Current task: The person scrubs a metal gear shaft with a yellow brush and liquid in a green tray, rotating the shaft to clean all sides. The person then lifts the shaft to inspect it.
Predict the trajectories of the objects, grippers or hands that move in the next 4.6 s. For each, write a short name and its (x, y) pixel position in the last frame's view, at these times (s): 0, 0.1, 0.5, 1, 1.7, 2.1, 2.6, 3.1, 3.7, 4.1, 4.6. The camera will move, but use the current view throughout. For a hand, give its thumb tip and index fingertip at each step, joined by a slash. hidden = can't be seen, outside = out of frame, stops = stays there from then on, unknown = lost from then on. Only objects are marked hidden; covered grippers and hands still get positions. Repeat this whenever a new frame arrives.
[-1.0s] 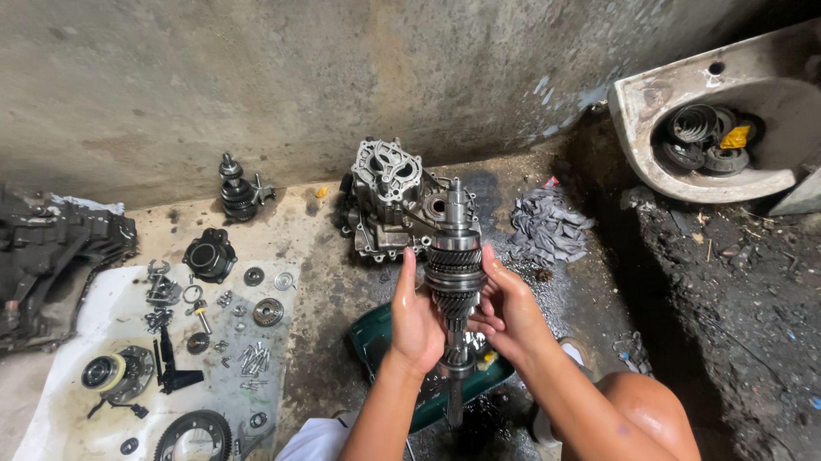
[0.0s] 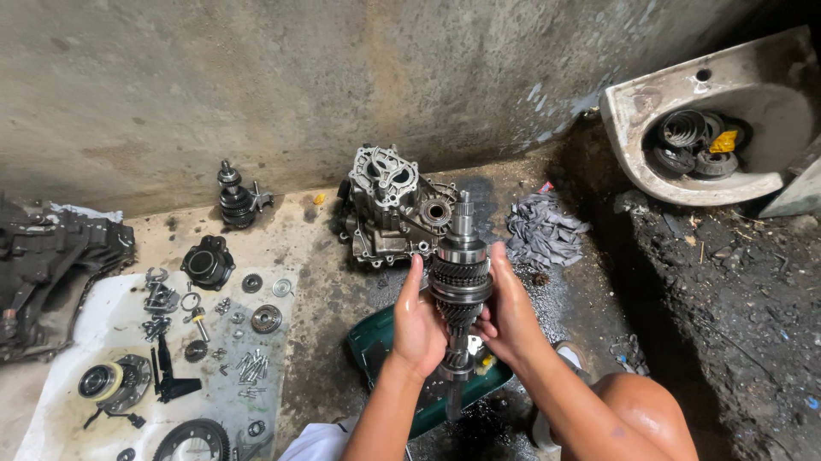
metal gear shaft: (458, 300) (458, 301) (453, 297) (454, 299) (456, 298) (456, 297) (460, 288) (459, 292) (473, 285) (464, 283) (463, 285)
left hand: (410, 258)/(479, 280) (408, 260)/(477, 279) (405, 259)/(470, 275) (406, 259)/(471, 276) (408, 260)/(477, 277) (423, 271)/(477, 278) (430, 261)/(478, 274) (427, 264)/(479, 281) (479, 309)/(491, 311) (492, 303)/(485, 307) (486, 306)/(480, 314)
right hand: (497, 250)/(469, 283) (496, 251)/(465, 286) (477, 259)/(458, 281) (491, 254)/(459, 284) (493, 254)/(472, 284) (500, 254)/(471, 283) (488, 258)/(462, 269) (474, 270)/(461, 281) (497, 259)/(473, 272) (482, 264)/(464, 269) (463, 275)/(459, 265)

